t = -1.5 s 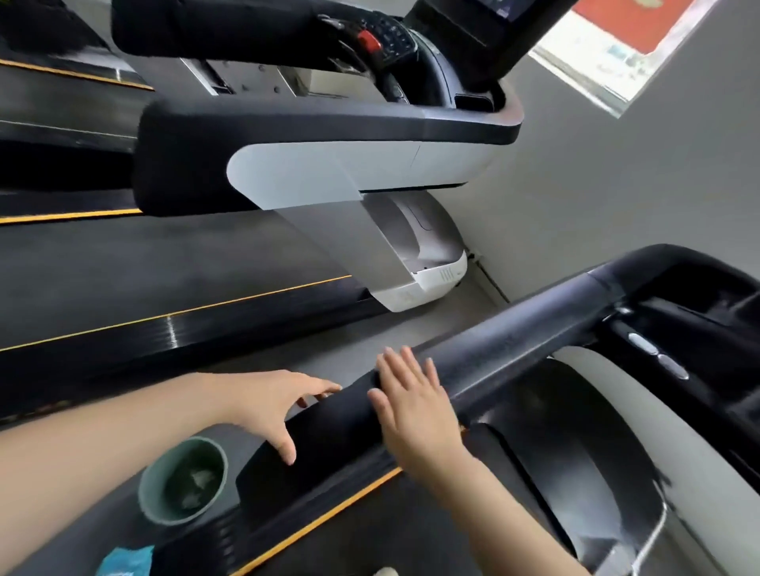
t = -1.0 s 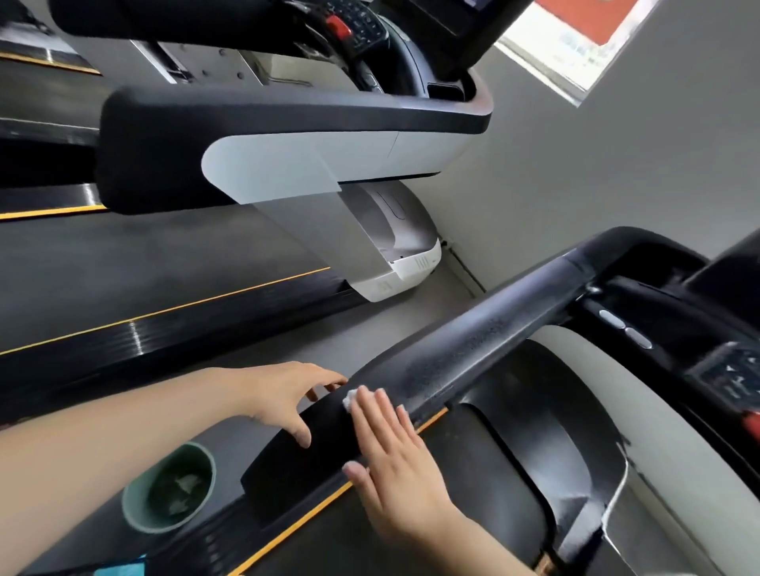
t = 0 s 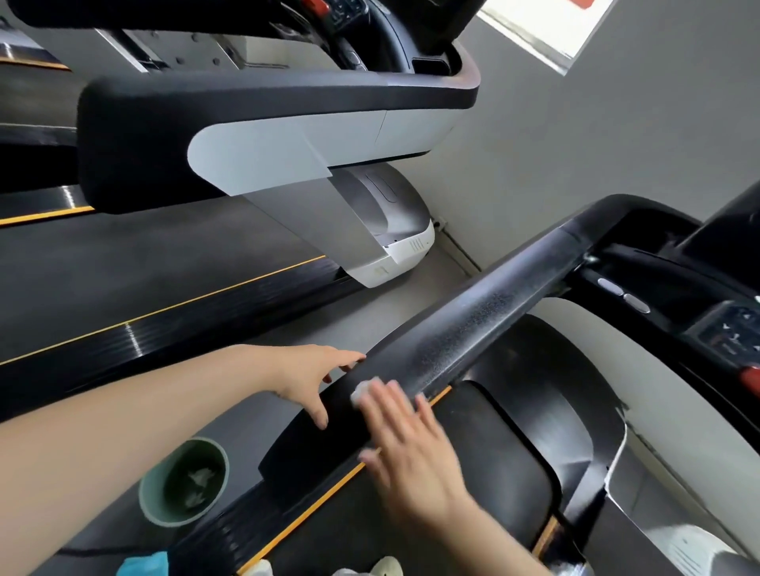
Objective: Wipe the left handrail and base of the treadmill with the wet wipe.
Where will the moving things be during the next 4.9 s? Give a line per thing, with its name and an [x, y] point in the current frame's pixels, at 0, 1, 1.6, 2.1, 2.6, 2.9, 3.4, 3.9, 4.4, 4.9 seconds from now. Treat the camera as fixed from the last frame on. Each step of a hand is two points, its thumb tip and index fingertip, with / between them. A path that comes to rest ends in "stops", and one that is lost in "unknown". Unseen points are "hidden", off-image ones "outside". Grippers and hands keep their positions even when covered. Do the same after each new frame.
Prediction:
white wet wipe: [360, 392] hidden [312, 404] [313, 400] hidden hidden hidden [354, 471] [342, 442] [377, 426]
left hand: [327, 423]/[366, 350] [276, 446]/[307, 401] [268, 400]/[294, 357] [365, 355]/[379, 336] [368, 384]/[384, 367] [360, 374]/[376, 370] [320, 466]/[344, 465] [328, 463]/[349, 450] [322, 462]/[339, 426] [357, 449]/[377, 398]
right hand: [361, 439]/[364, 386] [320, 447]/[316, 404] [327, 464]/[327, 407] [329, 461]/[323, 413] [319, 449]/[313, 421] [320, 465]/[301, 435] [326, 478]/[309, 467] [368, 479]/[344, 476] [380, 437]/[375, 389] [380, 438]/[376, 388]

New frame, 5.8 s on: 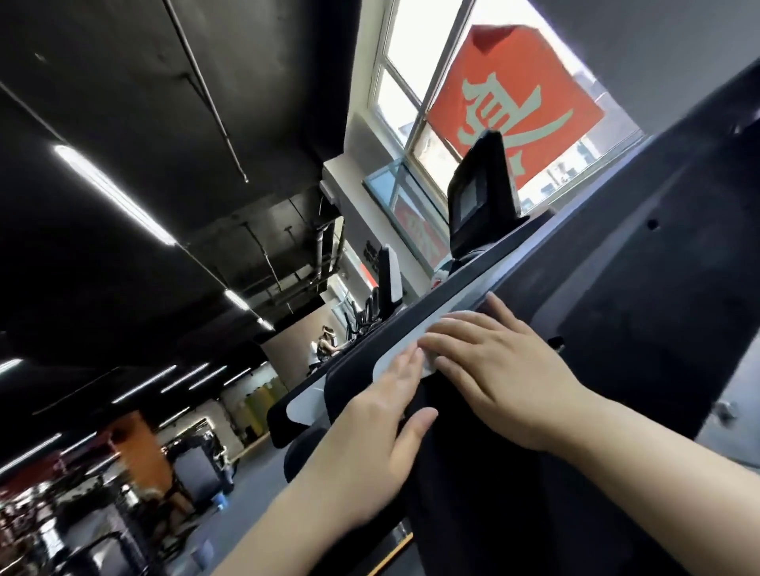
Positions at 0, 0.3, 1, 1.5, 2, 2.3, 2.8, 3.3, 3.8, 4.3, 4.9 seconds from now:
white wet wipe: [426, 362] [450, 421] [499, 524] [488, 557] [412, 512] outside [395, 443] [440, 333] [405, 356] [429, 336] [483, 307]
left hand: [439, 405]/[429, 336] [486, 509]/[443, 422] outside/[472, 497] outside/[468, 531] outside/[406, 491] outside [420, 488]/[387, 413] [419, 314]/[422, 269] [350, 350]/[377, 278] [357, 334]/[390, 292] [382, 330]/[425, 308]
right hand: [437, 355]/[417, 344] [442, 356]/[416, 333] [437, 358]/[420, 334] [441, 358]/[421, 333] [441, 357]/[424, 334] [439, 357]/[424, 334] [439, 362]/[425, 332] [481, 366]/[454, 318] [406, 387]/[402, 361] [429, 328]/[426, 328] [458, 338]/[489, 274]

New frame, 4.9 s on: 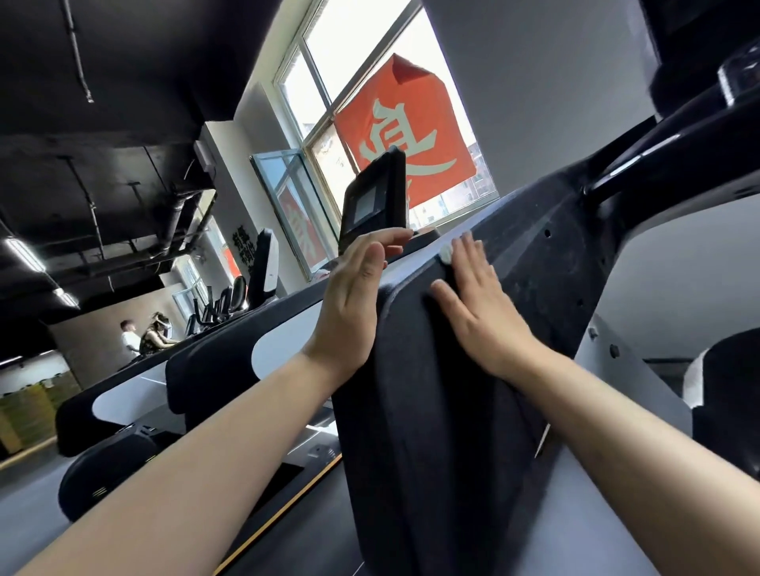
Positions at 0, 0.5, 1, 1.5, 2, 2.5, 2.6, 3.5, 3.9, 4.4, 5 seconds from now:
white wet wipe: [448, 254] [462, 258] [477, 263] [452, 294] [431, 375] [414, 482] [466, 376] [428, 559] [425, 438] [437, 422] [465, 428]
left hand: [374, 241]/[412, 234] [388, 246]/[420, 240] [391, 249]/[424, 248] [395, 249]/[429, 249] [406, 255]/[437, 263] [414, 259]/[445, 268] [416, 258]/[446, 267] [425, 264]/[450, 276] [421, 263]/[447, 277] [421, 263]/[449, 279] [420, 263]/[446, 283]
right hand: [425, 277]/[453, 227] [410, 283]/[436, 227] [462, 304]/[476, 242] [411, 377]/[432, 298] [402, 475]/[422, 378] outside/[414, 464] [450, 458]/[462, 366] outside/[430, 526] [409, 550]/[421, 432] [434, 501]/[441, 403] [444, 523]/[465, 423]

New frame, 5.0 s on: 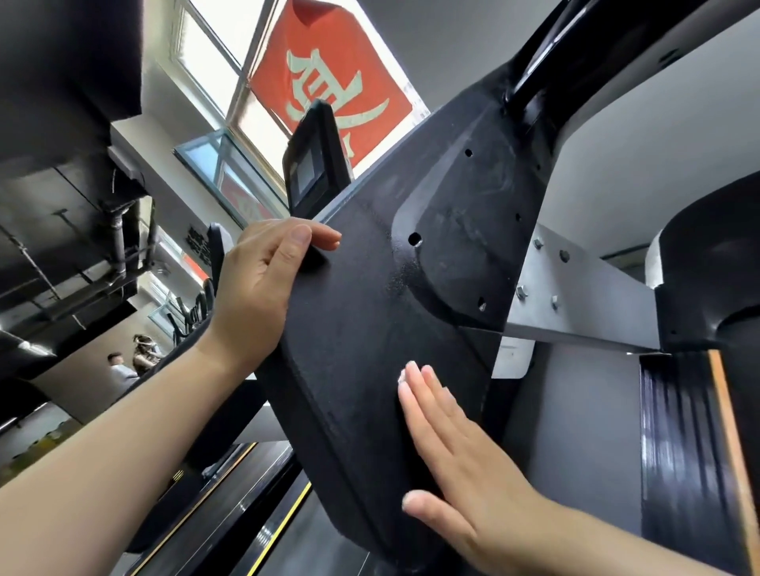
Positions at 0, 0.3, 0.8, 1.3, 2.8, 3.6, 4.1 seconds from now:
white wet wipe: [403, 376] [420, 378] [483, 339] [425, 308] [359, 249] [408, 155] [412, 151]
left hand: [297, 218]/[336, 233] [294, 217]/[338, 232] [295, 216]/[339, 231] [296, 216]/[338, 233] [344, 176]/[368, 178] [348, 171]/[373, 173] [348, 172]/[374, 174]
right hand: [396, 474]/[403, 371] [410, 463]/[426, 366] [453, 385]/[477, 330] [409, 374]/[425, 301] [363, 241]/[341, 236] [405, 145]/[410, 163] [412, 146]/[412, 156]

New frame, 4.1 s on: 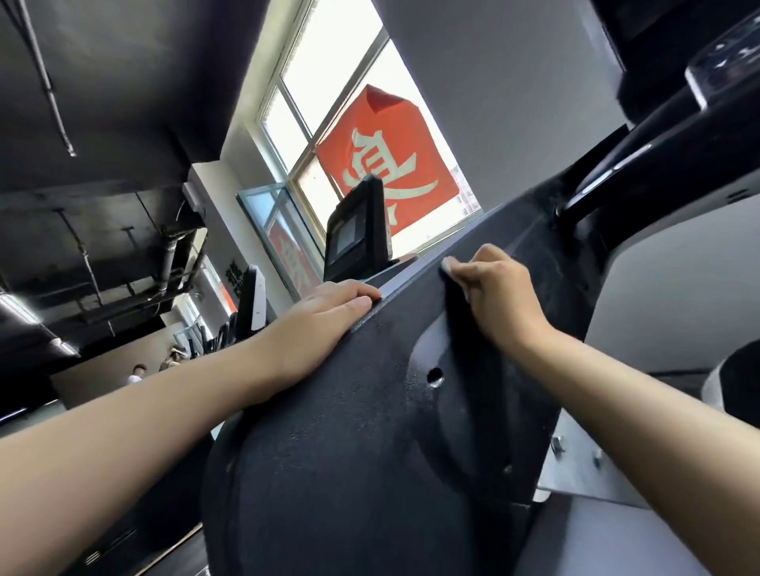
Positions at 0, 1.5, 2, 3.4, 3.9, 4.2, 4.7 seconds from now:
white wet wipe: [449, 265] [477, 370] [499, 335] [490, 319] [519, 362] [512, 364] [523, 336]
left hand: [372, 291]/[399, 298] [380, 300]/[396, 303] [394, 341]/[395, 300] [464, 273]/[481, 276] [458, 277]/[482, 271] [459, 280]/[483, 270] [461, 271]/[484, 271]
right hand: [449, 261]/[448, 268] [475, 384]/[461, 377] [494, 354]/[486, 351] [417, 317]/[474, 309] [470, 347]/[506, 329] [461, 353]/[496, 331] [479, 324]/[505, 309]

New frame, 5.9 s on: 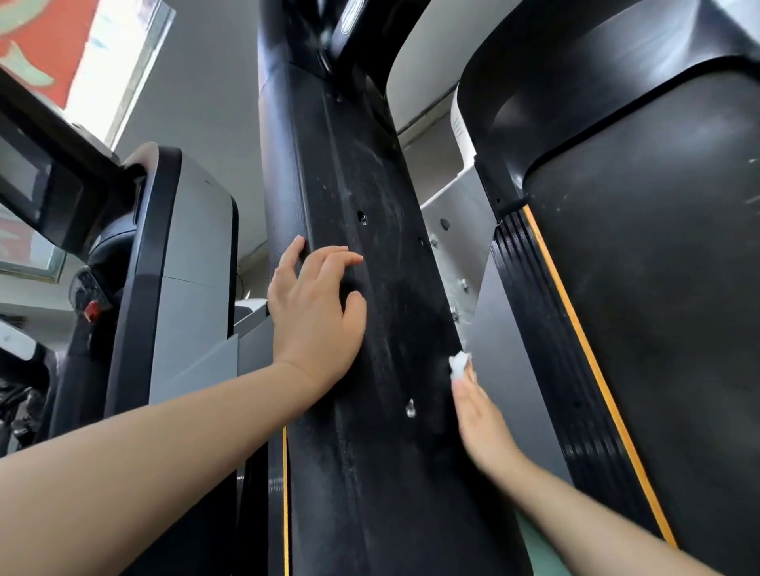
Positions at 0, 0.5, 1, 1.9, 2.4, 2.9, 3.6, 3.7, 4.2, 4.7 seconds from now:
white wet wipe: [458, 365] [460, 337] [432, 307] [418, 288] [408, 298] [426, 285] [440, 283] [445, 319] [384, 327] [387, 296]
left hand: [344, 288]/[356, 257] [346, 283]/[357, 252] [351, 291]/[360, 261] [355, 290]/[361, 265] [354, 292]/[361, 265] [355, 291]/[362, 266] [356, 292]/[362, 265] [355, 292]/[363, 266] [345, 278]/[345, 239] [350, 283]/[350, 245]
right hand: [456, 379]/[454, 354] [453, 340]/[457, 324] [426, 318]/[429, 296] [415, 318]/[406, 279] [407, 345]/[400, 300] [414, 320]/[417, 282] [430, 308]/[438, 277] [436, 349]/[441, 311] [386, 394]/[364, 331] [391, 350]/[375, 296]

